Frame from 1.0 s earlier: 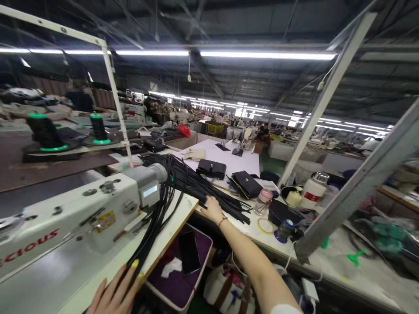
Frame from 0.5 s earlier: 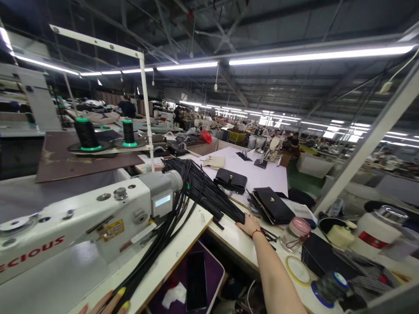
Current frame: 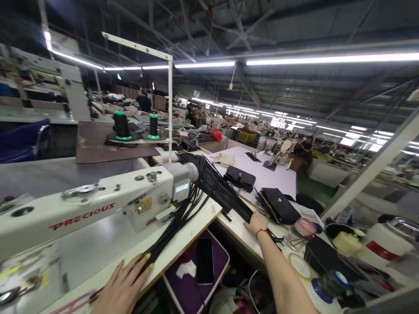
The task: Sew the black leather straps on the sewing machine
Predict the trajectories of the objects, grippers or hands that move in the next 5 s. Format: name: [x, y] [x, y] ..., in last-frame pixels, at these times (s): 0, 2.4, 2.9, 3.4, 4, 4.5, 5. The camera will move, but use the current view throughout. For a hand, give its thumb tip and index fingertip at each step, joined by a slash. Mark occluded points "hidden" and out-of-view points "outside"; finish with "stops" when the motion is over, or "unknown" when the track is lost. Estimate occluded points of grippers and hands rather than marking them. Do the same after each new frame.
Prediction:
smaller bundle of black leather straps: [208, 181] [197, 187] stops

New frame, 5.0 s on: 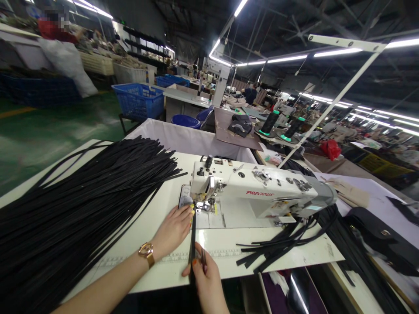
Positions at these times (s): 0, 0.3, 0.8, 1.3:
black leather strap: [193, 235] [194, 236] [194, 226] [195, 225]
left hand: [190, 223]/[196, 214] [191, 222]/[197, 213] [189, 189]/[195, 187] [178, 192]/[177, 193]
right hand: [194, 254]/[194, 243] [196, 256]/[195, 243] [198, 255]/[196, 244] [210, 243]/[201, 247]

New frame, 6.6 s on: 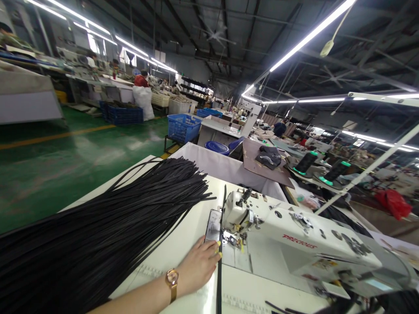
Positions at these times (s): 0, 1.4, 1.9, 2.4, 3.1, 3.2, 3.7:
black leather strap: [220, 262] [220, 277] [221, 277] [220, 276] [218, 275] [219, 273] [221, 252]

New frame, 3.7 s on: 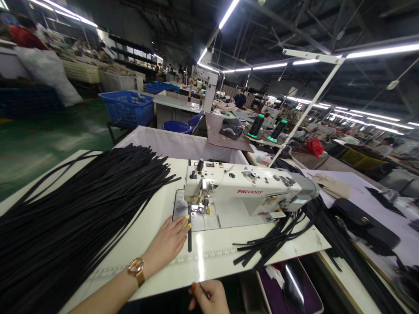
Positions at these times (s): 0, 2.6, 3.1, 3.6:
black leather strap: [190, 222] hidden [161, 189] hidden

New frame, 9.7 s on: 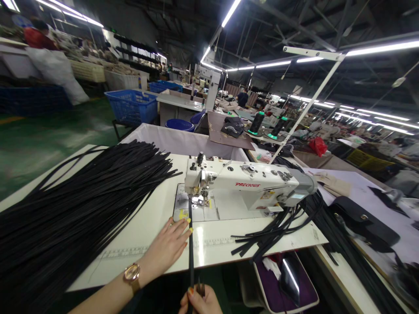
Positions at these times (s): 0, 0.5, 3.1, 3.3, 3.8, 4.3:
black leather strap: [191, 246] [190, 248] hidden [186, 252] [192, 232] [189, 226]
left hand: [185, 241]/[192, 231] [185, 240]/[192, 232] [187, 215]/[192, 207] stops

